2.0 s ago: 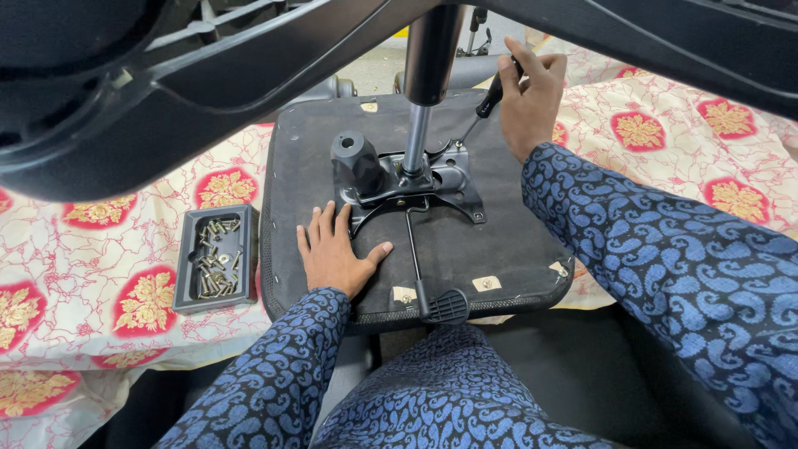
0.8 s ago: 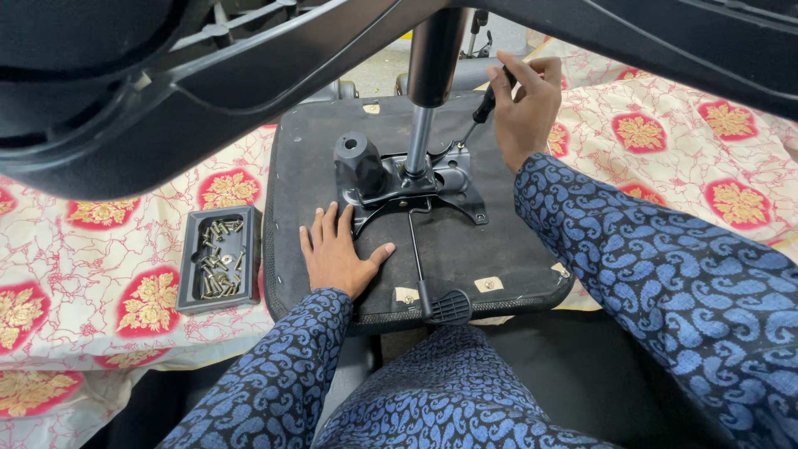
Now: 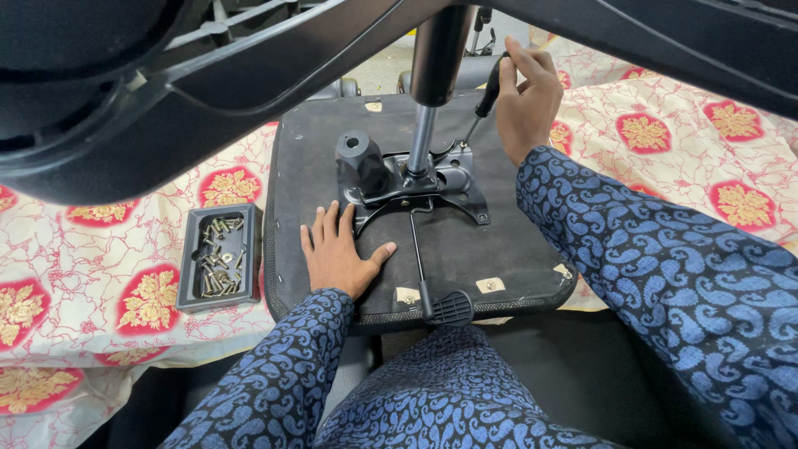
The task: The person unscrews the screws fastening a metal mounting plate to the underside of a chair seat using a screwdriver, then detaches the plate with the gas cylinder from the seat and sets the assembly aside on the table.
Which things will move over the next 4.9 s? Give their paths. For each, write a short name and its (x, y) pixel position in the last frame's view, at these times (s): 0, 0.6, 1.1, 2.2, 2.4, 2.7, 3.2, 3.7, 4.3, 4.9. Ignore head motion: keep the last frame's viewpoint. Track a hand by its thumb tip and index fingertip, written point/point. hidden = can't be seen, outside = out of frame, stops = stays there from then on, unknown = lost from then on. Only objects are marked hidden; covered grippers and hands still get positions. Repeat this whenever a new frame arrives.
right hand: (503, 58)/(505, 34) (502, 64)/(504, 44) (511, 62)/(513, 38) (513, 66)/(511, 46) (503, 58)/(506, 48) (515, 56)/(507, 38) (508, 61)/(507, 43) (492, 57)/(490, 48) (517, 57)/(519, 34) (513, 61)/(513, 37)

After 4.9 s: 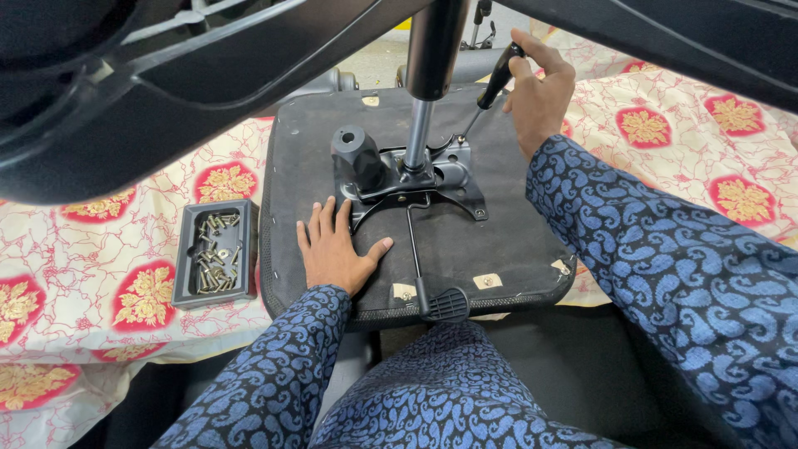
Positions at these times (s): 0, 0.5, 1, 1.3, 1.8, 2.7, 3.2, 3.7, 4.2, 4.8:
right hand: (512, 55)/(512, 31) (513, 51)/(509, 31) (510, 50)/(509, 31) (505, 49)/(507, 37) (497, 48)/(500, 37) (498, 50)/(496, 26) (505, 48)/(507, 26) stops

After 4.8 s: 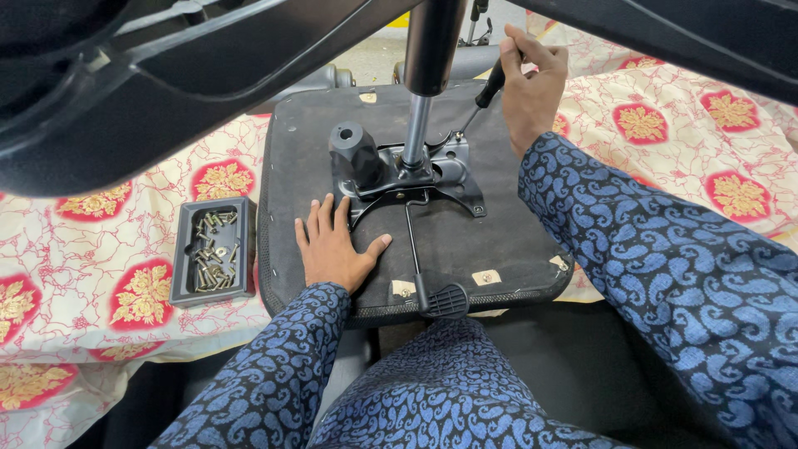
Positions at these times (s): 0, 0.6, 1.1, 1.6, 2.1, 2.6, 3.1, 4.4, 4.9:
right hand: (503, 42)/(507, 25) (497, 44)/(499, 28) (493, 48)/(490, 33) (505, 52)/(504, 28) (502, 52)/(502, 27) (494, 47)/(496, 27) (492, 47)/(496, 27) (499, 48)/(500, 31) (505, 41)/(502, 34)

